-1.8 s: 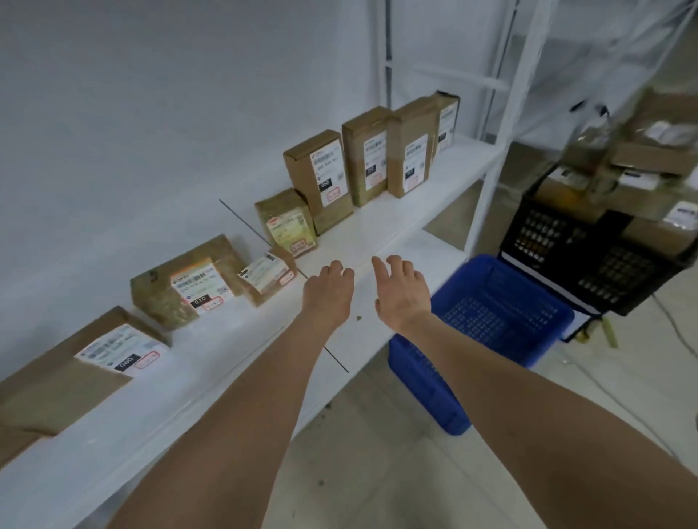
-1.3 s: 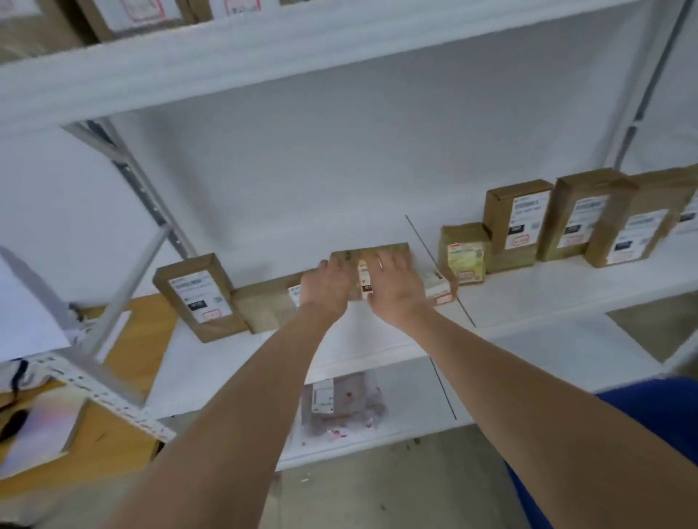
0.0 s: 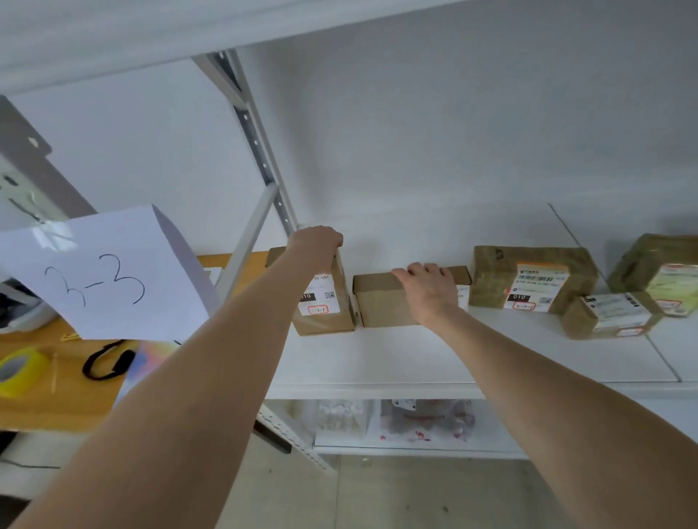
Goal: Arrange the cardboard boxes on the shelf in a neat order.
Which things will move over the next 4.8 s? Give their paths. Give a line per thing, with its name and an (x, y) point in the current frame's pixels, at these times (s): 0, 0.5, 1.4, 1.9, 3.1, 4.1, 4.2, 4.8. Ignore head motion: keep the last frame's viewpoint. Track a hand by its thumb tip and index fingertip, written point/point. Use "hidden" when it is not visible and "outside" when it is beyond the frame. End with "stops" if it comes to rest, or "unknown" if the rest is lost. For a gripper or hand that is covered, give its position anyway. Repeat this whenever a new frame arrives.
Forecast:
upright brown box with white label: (315, 292) (307, 290) (290, 299) stops
long flat brown box: (410, 297) (400, 299) (389, 299) (373, 304) stops
wide taped box with orange-edged label: (532, 279) (532, 279) (512, 282) (503, 290) (491, 298) stops
small low box with label on top: (612, 315) (612, 315) (612, 315) (595, 315) (579, 302) (581, 296) (581, 295) (582, 301)
left hand: (322, 256)/(336, 241) (321, 274)/(330, 246) (412, 294)/(427, 267) (501, 310)/(514, 258) (480, 299)/(508, 264) (592, 297)/(604, 283) (593, 300)/(605, 281) (588, 307)/(597, 285)
right hand: (417, 296)/(395, 270) (403, 311)/(388, 274) (479, 301)/(472, 258) (585, 314)/(605, 283) (571, 324)/(571, 282) (654, 279)/(636, 256) (664, 282)/(642, 248) (678, 284)/(653, 263)

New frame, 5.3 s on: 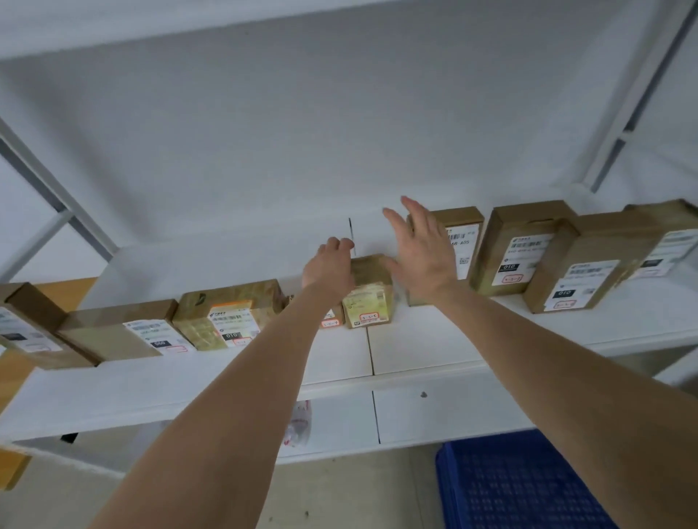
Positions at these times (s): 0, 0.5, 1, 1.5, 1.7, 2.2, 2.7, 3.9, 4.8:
tall slim brown box with 060 label: (447, 253) (423, 260) (420, 264) (422, 266) (421, 265) (424, 260) stops
tall taped brown box with 010 label: (520, 248) (520, 248) (520, 248) (520, 248) (520, 248) (520, 248) (523, 247) (492, 251) (491, 250)
tall plain brown box with 010 label: (587, 263) (587, 263) (587, 263) (587, 263) (587, 263) (587, 263) (566, 265) (530, 245) (530, 244)
tiny brown box with barcode label: hidden hidden hidden hidden hidden (660, 261) (660, 261) (660, 261) (618, 247)
left hand: (341, 271)/(346, 241) (364, 292)/(379, 261) (361, 289)/(377, 263) (365, 292)/(378, 264) (365, 290)/(373, 265) (467, 223)/(478, 194) (546, 240)/(556, 182) (484, 220)/(508, 195) (551, 229)/(588, 184)
right hand: (385, 257)/(389, 208) (415, 249)/(414, 212) (422, 253)/(413, 216) (426, 241)/(414, 218) (422, 241)/(414, 218) (528, 222)/(526, 177) (587, 259)/(612, 191) (581, 221)/(558, 186) (608, 257)/(591, 226)

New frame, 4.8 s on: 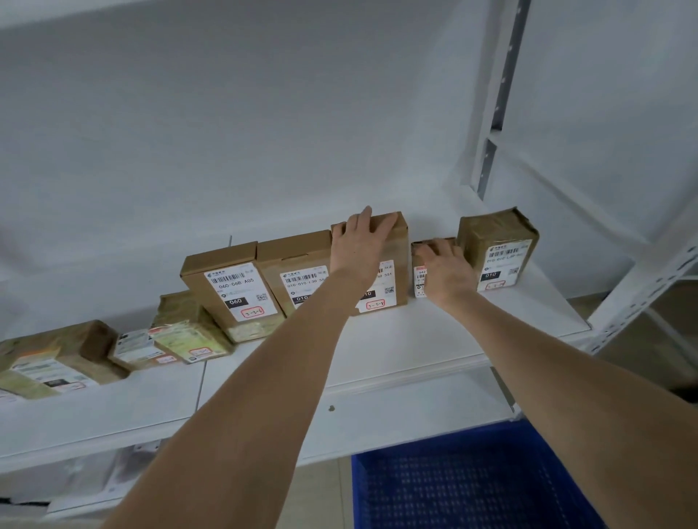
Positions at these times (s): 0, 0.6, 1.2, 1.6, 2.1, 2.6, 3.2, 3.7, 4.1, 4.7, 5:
tiny brown box with barcode label: (432, 268) (429, 270) (429, 270) (429, 270) (435, 271) (460, 288) hidden hidden hidden hidden hidden
olive taped box with 010 label: (498, 250) (498, 250) (482, 250) (487, 246) (500, 261) (500, 261) (500, 261) hidden hidden hidden hidden
left hand: (360, 254)/(390, 206) (368, 253)/(388, 203) (365, 255)/(390, 202) (374, 257)/(391, 208) (367, 264)/(381, 210) (282, 254)/(293, 201) outside unknown
right hand: (431, 276)/(418, 244) (430, 256)/(429, 225) (463, 252)/(474, 225) (457, 264)/(460, 233) (421, 289)/(421, 249) (362, 257)/(346, 213) outside unknown

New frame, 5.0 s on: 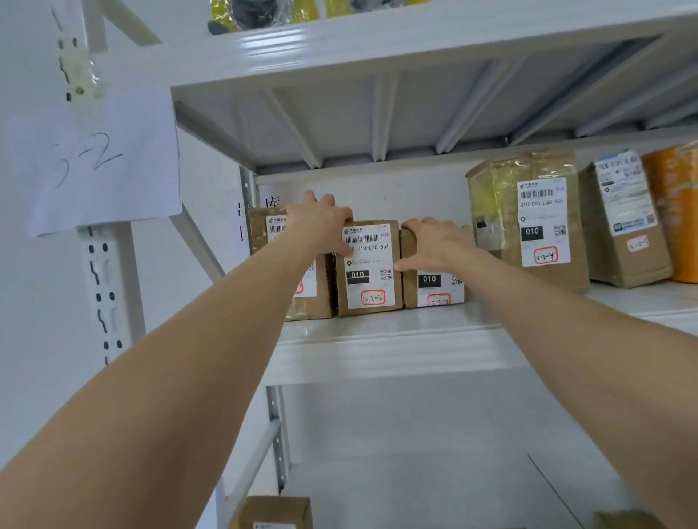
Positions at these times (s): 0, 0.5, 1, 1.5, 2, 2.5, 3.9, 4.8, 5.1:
brown box marked 3-2-1: (291, 264) (275, 264) stops
small brown box marked 3-2-3: (434, 268) (423, 258) stops
large yellow-taped box marked 3-2-4: (530, 224) (530, 224) (527, 228) (518, 228) (506, 229) (500, 230) (473, 221) stops
narrow brown box marked 3-2-5: (626, 220) (626, 220) (626, 220) (623, 222) (597, 221) (583, 225) stops
orange and white box: (676, 214) (676, 214) (676, 214) (676, 214) (676, 214) (676, 214) (686, 216) (644, 219) (657, 216)
left hand: (354, 252)/(349, 216) (400, 208)/(390, 175) (557, 190)/(546, 122) (600, 178)/(577, 113) (577, 195)/(554, 140) (571, 176)/(547, 136) outside outside/(677, 130) outside/(691, 117)
right hand: (392, 265)/(405, 226) (416, 224)/(424, 181) (595, 194)/(626, 139) (600, 209)/(640, 141) (569, 225)/(609, 156) (562, 233)/(621, 174) outside outside outside

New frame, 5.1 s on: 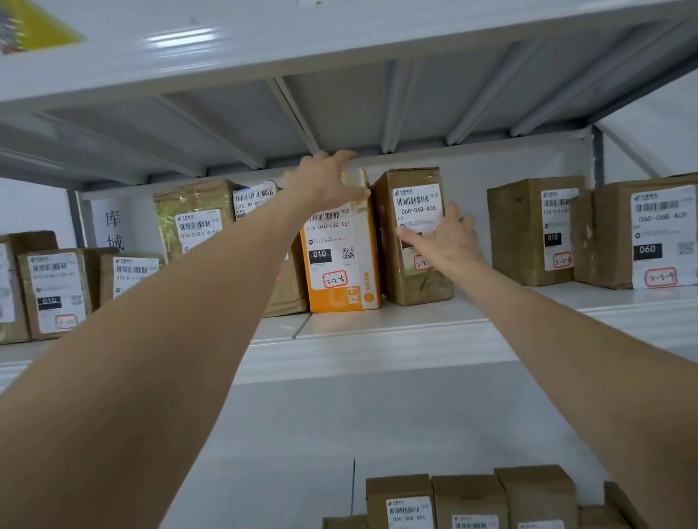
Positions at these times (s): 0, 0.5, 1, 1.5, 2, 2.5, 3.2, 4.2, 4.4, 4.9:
brown box marked 3-2-8: (537, 230) (537, 230) (537, 230) (537, 230) (543, 230) (539, 227) (565, 223) (504, 236) (495, 238) (489, 239)
brown box marked 3-2-9: (641, 232) (641, 232) (641, 232) (641, 232) (624, 238) (635, 238) (673, 233) (634, 238) (581, 240) (566, 241)
left hand: (368, 189)/(351, 150) (369, 203)/(360, 160) (415, 181)/(418, 150) (579, 205)/(571, 154) (553, 204)/(547, 169) (520, 188)/(527, 171) (530, 176)/(544, 158) (508, 220)/(518, 170) (497, 219)/(507, 171) (491, 220)/(500, 172)
right hand: (398, 229)/(449, 200) (402, 245)/(418, 237) (433, 224)/(459, 182) (586, 208)/(617, 142) (602, 223)/(610, 178) (597, 226)/(608, 183) (564, 195)/(575, 140) (586, 227)/(604, 189) (550, 221)/(570, 187) (545, 215)/(538, 200)

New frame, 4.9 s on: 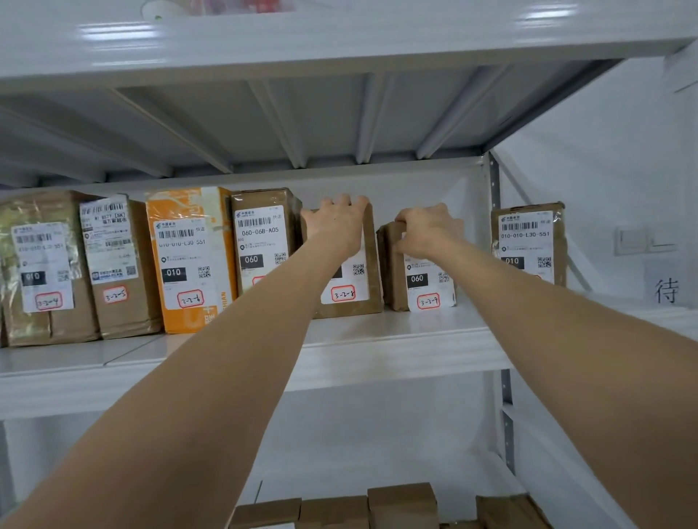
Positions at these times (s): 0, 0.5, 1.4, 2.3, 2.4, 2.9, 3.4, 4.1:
taped brown box marked 3-2-10: (530, 247) (530, 247) (473, 254) (468, 257) stops
left hand: (350, 243)/(361, 196) (418, 231)/(430, 186) (418, 242)/(423, 210) (414, 244)/(423, 212) (413, 242)/(421, 211) (440, 224)/(434, 206) (411, 231)/(419, 212) (402, 242)/(411, 208)
right hand: (400, 240)/(399, 224) (491, 228)/(495, 181) (473, 216)/(485, 206) (494, 247)/(492, 233) (495, 250)/(486, 240) (478, 264)/(471, 249) (476, 268)/(471, 254) (468, 273)/(477, 257)

